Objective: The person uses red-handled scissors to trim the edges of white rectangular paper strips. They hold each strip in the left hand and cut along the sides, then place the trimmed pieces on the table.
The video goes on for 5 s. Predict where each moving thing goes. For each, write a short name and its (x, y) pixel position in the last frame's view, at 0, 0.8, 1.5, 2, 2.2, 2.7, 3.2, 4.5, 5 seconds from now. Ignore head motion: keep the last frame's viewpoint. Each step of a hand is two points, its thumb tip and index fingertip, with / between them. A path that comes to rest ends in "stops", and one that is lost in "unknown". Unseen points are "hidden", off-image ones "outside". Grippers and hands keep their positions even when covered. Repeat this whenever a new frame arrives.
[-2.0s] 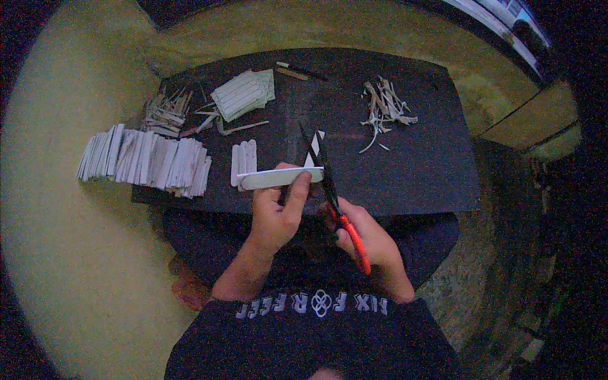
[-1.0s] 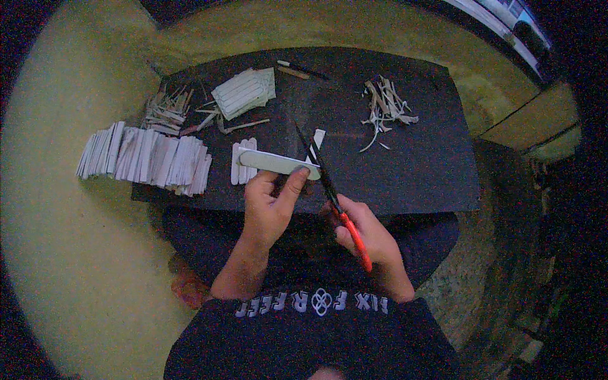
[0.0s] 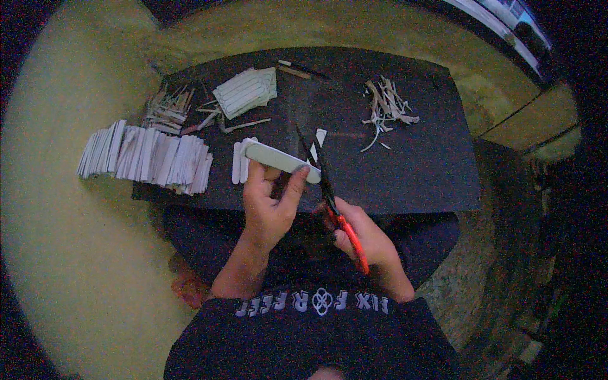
red-handled scissors: (333, 206) (329, 207) (336, 196) (378, 170) (383, 168) (379, 157) (366, 159) (354, 184) (347, 193)
white strip with rounded outline: (281, 161) (282, 147) (291, 144) (295, 138) (307, 140) (313, 134) (317, 135) (321, 106) (314, 119)
left hand: (303, 169)/(283, 151) (296, 168)/(259, 142) (298, 165)/(273, 139) (304, 164)/(281, 136) (313, 162)/(295, 138) (319, 155)/(317, 142) (323, 148)/(323, 139) (331, 132)/(323, 125) (326, 149)/(315, 139)
right hand: (324, 238)/(325, 212) (322, 239)/(327, 222) (330, 222)/(336, 218) (381, 180)/(355, 181) (402, 170)/(353, 171) (403, 163)/(356, 172) (389, 162)/(343, 179) (343, 220)/(349, 186) (334, 229)/(339, 190)

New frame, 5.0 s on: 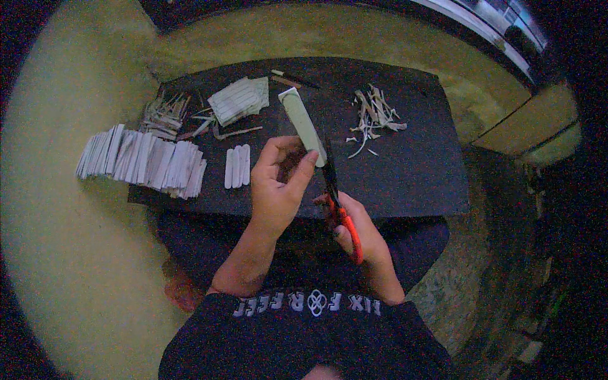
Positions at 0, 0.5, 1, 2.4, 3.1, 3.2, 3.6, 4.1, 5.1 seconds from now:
white strip with rounded outline: (303, 126) (303, 126) (303, 125) (301, 125) (305, 137) stops
left hand: (314, 155)/(304, 145) (317, 156)/(306, 145) (313, 153)/(303, 146) (300, 140)/(284, 122) (306, 153)/(283, 126) (305, 152)/(281, 127) (305, 152)/(285, 128) (304, 149)/(284, 127) (303, 154)/(282, 130)
right hand: (323, 233)/(328, 195) (324, 232)/(328, 199) (339, 225)/(327, 207) (327, 230)/(328, 211) (339, 237)/(326, 205) (339, 236)/(326, 206) (327, 237)/(327, 201) (328, 237)/(325, 201) (329, 227)/(325, 206)

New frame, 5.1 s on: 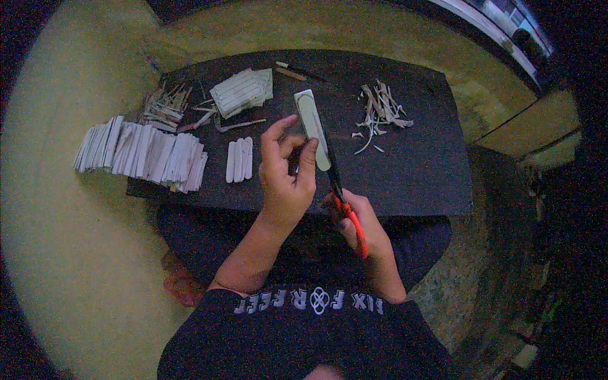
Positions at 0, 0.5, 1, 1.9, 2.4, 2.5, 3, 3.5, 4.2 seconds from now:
white strip with rounded outline: (313, 129) (313, 130) (311, 128) (309, 126) (303, 131) (305, 131) (323, 149) stops
left hand: (313, 146)/(292, 119) (312, 143)/(296, 121) (312, 142)/(294, 119) (310, 140)/(292, 117) (297, 127)/(276, 104) (299, 128)/(278, 104) (319, 147)/(301, 122) stops
right hand: (340, 222)/(332, 202) (328, 224)/(333, 197) (328, 224)/(329, 205) (323, 224)/(330, 203) (320, 227)/(336, 211) (322, 227)/(337, 212) (327, 230)/(332, 191) (328, 225)/(331, 196) (328, 224)/(327, 199)

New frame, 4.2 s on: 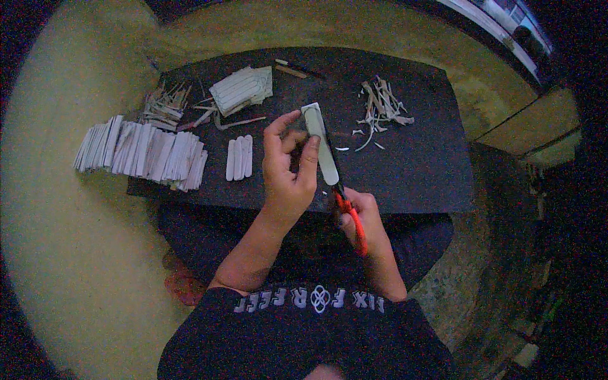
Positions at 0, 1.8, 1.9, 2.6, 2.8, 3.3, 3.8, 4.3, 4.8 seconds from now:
white strip with rounded outline: (321, 142) (326, 159) (325, 159) (322, 159) (321, 159) (331, 172) (332, 176) (326, 175) (329, 181)
left hand: (316, 142)/(298, 116) (317, 141)/(307, 126) (317, 141)/(307, 125) (315, 139)/(303, 125) (314, 139)/(302, 125) (326, 151)/(317, 139) (327, 158)/(318, 142) (327, 154)/(318, 137) (330, 161)/(324, 145)
right hand: (329, 222)/(328, 197) (324, 220)/(330, 195) (323, 221)/(329, 195) (322, 220)/(333, 206) (322, 220)/(335, 207) (323, 222)/(330, 194) (329, 222)/(329, 193) (330, 224)/(330, 188) (331, 221)/(332, 187)

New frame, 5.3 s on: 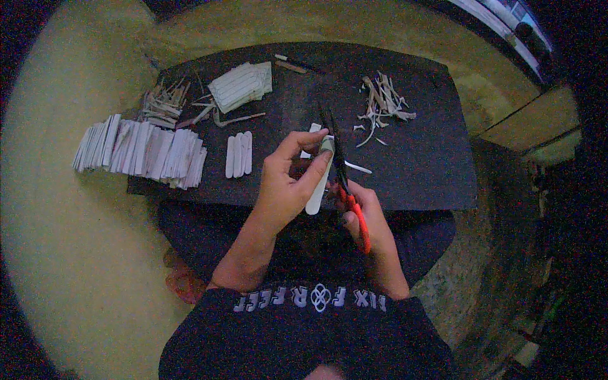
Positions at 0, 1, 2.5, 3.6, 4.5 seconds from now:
white strip with rounded outline: (321, 176) (310, 172) (301, 164) (293, 167) (285, 151)
left hand: (328, 155)/(326, 134) (314, 156)/(317, 137) (319, 163)/(312, 147) (308, 171)/(305, 154) (303, 157)/(294, 133)
right hand: (333, 219)/(336, 183) (334, 219)/(334, 196) (337, 217)/(333, 191) (345, 215)/(331, 195) (339, 219)/(340, 211)

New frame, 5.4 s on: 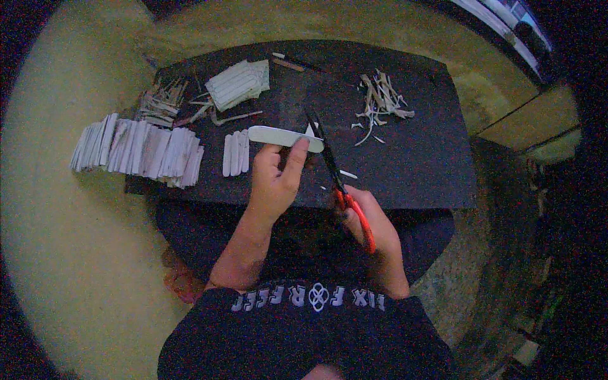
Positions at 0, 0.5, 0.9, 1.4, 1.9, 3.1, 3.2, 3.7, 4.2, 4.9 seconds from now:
white strip with rounded outline: (286, 139) (292, 147) (289, 142) (292, 128) (289, 128) (291, 148) (290, 144) (288, 129) (296, 125) (292, 120)
left hand: (304, 143)/(308, 142) (313, 149)/(313, 149) (311, 147)/(310, 142) (310, 141)/(310, 138) (308, 141)/(279, 123) (313, 151)/(288, 139) (312, 149)/(281, 134) (308, 141)/(278, 123) (307, 143)/(288, 121) (300, 138)/(287, 117)
right hand: (335, 216)/(338, 203) (333, 220)/(334, 185) (333, 220)/(332, 186) (335, 222)/(336, 200) (333, 223)/(336, 186) (333, 221)/(329, 188) (332, 221)/(329, 190) (332, 218)/(331, 198) (330, 220)/(333, 208) (328, 219)/(334, 212)

